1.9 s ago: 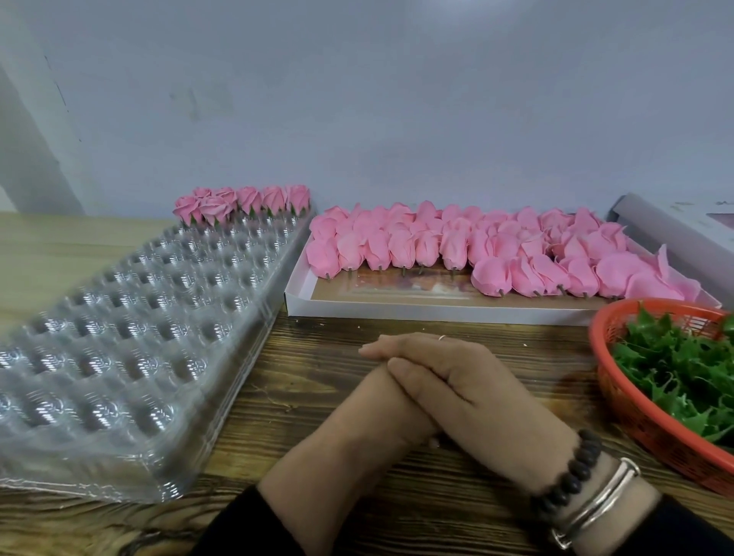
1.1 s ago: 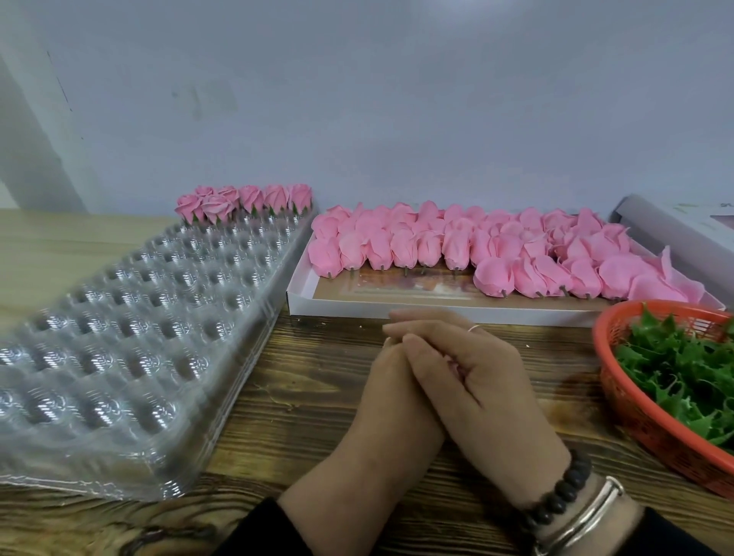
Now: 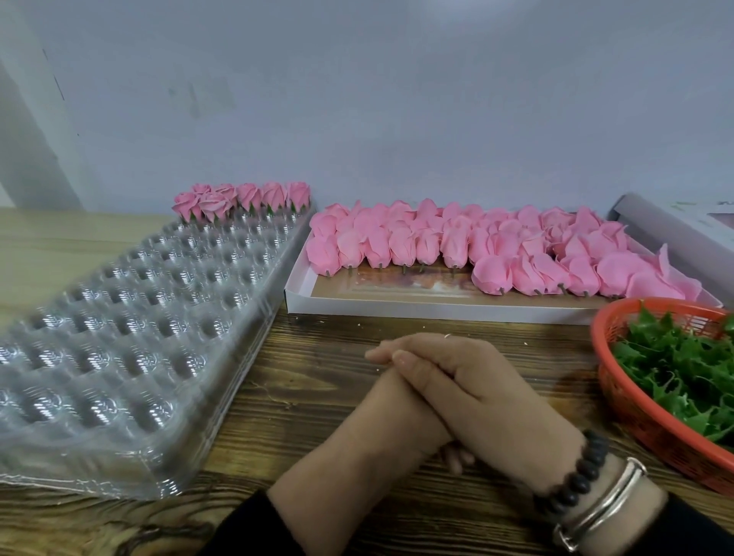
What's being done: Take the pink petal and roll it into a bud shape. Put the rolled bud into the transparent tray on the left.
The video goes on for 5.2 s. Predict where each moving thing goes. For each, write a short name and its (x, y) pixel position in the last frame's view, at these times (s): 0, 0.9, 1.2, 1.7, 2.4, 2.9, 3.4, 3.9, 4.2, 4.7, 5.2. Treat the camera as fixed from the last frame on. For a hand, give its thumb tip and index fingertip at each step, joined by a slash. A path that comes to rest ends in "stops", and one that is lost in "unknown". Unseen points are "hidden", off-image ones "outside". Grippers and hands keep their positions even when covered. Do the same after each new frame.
pink rose with green base: (433, 357) (446, 364) (415, 347) (414, 358) (433, 349) (438, 343) (420, 338) (353, 238) (229, 150) (223, 185) (230, 191)
left hand: (469, 389)/(479, 410) (466, 375)/(481, 375) (444, 358)/(444, 367) (440, 363)/(439, 351) (450, 388)/(441, 304) (438, 364)/(447, 316) (446, 354)/(439, 334) (382, 254)/(366, 234) (255, 158)/(236, 133) (235, 192)/(225, 181) unknown
right hand: (392, 348)/(360, 362) (394, 362)/(376, 323) (402, 383)/(398, 291) (392, 372)/(378, 347) (417, 364)/(411, 344) (419, 357)/(435, 304) (455, 300)/(446, 281) (420, 347)/(415, 344) (412, 359)/(410, 350) (394, 364)/(405, 320) unknown

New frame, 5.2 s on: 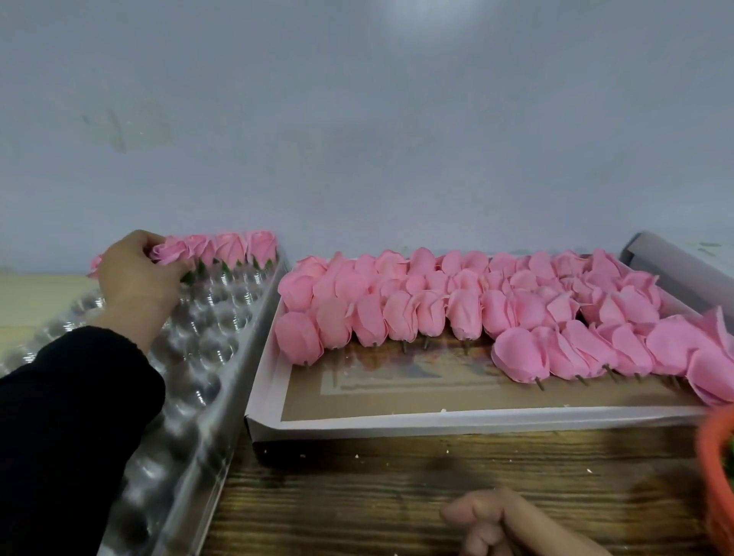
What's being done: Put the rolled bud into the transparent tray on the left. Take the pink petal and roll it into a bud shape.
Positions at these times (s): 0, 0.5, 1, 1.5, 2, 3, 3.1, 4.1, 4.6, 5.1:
pink rose with green base: (166, 255) (176, 261) (185, 267) (175, 284) stops
pink rose bud: (521, 354) (521, 354) (521, 354) (521, 354) (521, 354) (507, 353) (503, 353) (450, 532) (451, 527) (446, 525)

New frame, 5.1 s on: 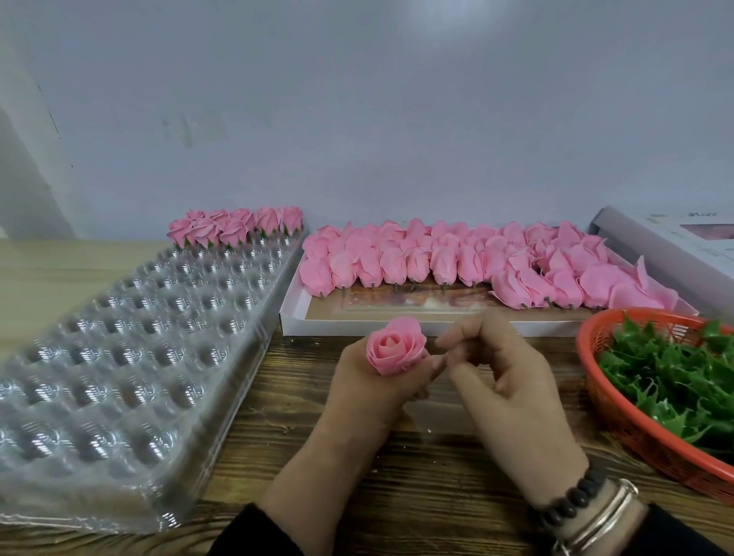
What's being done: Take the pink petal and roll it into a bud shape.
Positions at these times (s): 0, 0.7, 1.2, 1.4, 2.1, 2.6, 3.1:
pink rose bud: (396, 346) (409, 364) (379, 345) (385, 353) (404, 361) (425, 377) (435, 352)
left hand: (455, 362)/(441, 372) (449, 388)/(462, 376) (449, 341)/(443, 345) (441, 339)/(446, 352) (428, 378)/(426, 379) (451, 407)/(427, 285) (448, 371)/(434, 346)
right hand: (445, 364)/(433, 351) (428, 364)/(414, 341) (392, 389)/(404, 361) (387, 389)/(394, 385) (405, 379)/(402, 316) (400, 387)/(404, 372) (440, 347)/(454, 347)

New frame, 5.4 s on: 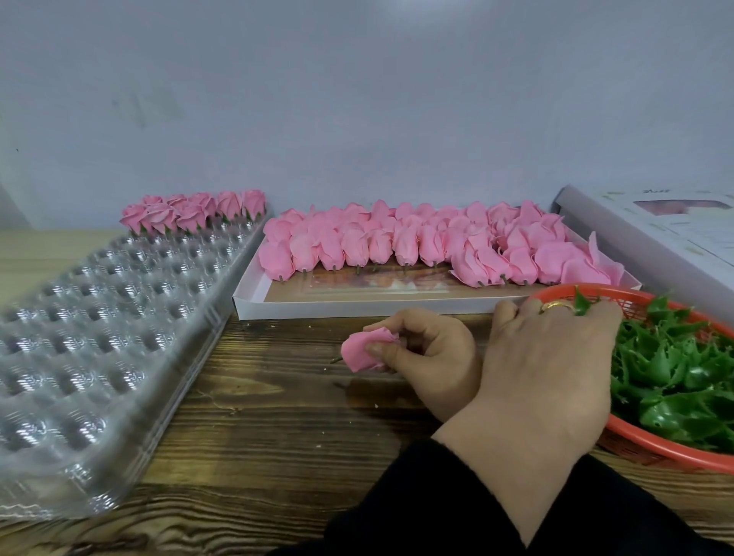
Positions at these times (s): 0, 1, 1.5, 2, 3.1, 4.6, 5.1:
pink rose bud: (367, 349) (374, 341) (387, 317) (371, 334) (349, 346) (341, 335) (365, 339)
green plastic calyx: hidden (313, 304) (339, 330) (346, 335) hidden hidden (344, 357)
right hand: (373, 338)/(377, 327) (371, 343)/(374, 343) (393, 318)/(397, 316) (373, 337)/(375, 334) (345, 337)/(333, 326) (351, 350)/(340, 292) (363, 338)/(356, 332)

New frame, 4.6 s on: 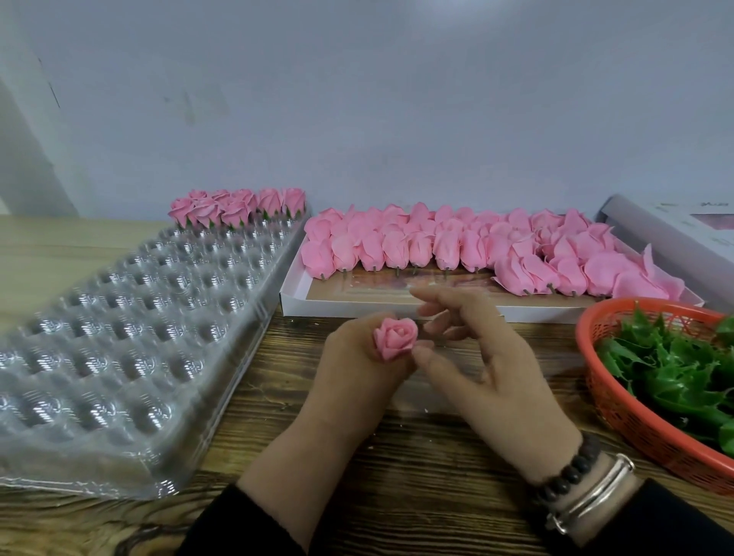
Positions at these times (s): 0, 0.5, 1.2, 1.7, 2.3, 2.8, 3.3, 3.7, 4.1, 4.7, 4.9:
pink rose bud: (396, 337) (423, 343) (413, 347) (415, 361) (429, 348) (415, 352) (425, 349) (415, 354) (427, 348) hidden hidden
left hand: (433, 348)/(434, 349) (453, 386)/(426, 285) (440, 366)/(446, 370) (457, 379)/(456, 377) (452, 362)/(470, 374) (450, 358)/(467, 357) (453, 367)/(468, 368) (453, 340)/(466, 353) (439, 361)/(464, 369) (435, 347)/(454, 329) (434, 380)/(446, 347)
right hand: (412, 353)/(404, 294) (421, 342)/(418, 336) (395, 347)/(385, 323) (413, 324)/(397, 316) (368, 366)/(372, 337) (421, 310)/(378, 309) (369, 371)/(371, 327) (410, 312)/(370, 309) (373, 359)/(364, 322) (387, 328)/(360, 326) (382, 350)/(350, 355)

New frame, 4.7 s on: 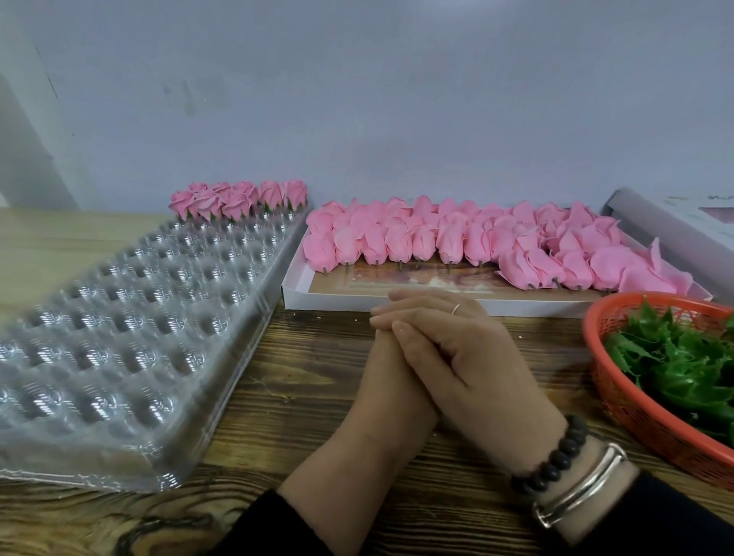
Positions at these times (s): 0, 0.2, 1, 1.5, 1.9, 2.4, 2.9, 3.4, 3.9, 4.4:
pink rose bud: hidden hidden hidden (430, 346) (426, 348) (421, 351) (445, 358) (404, 332) (366, 308) (370, 322)
left hand: (440, 341)/(459, 323) (438, 374)/(451, 341) (432, 335)/(465, 324) (463, 358)/(477, 363) unknown
right hand: (391, 321)/(364, 319) (387, 343)/(354, 348) (385, 325)/(361, 331) (388, 383)/(386, 298) (397, 321)/(364, 327) (426, 311)/(388, 296) (391, 354)/(364, 337) (406, 318)/(372, 323) (440, 310)/(428, 284) (389, 362)/(403, 337)

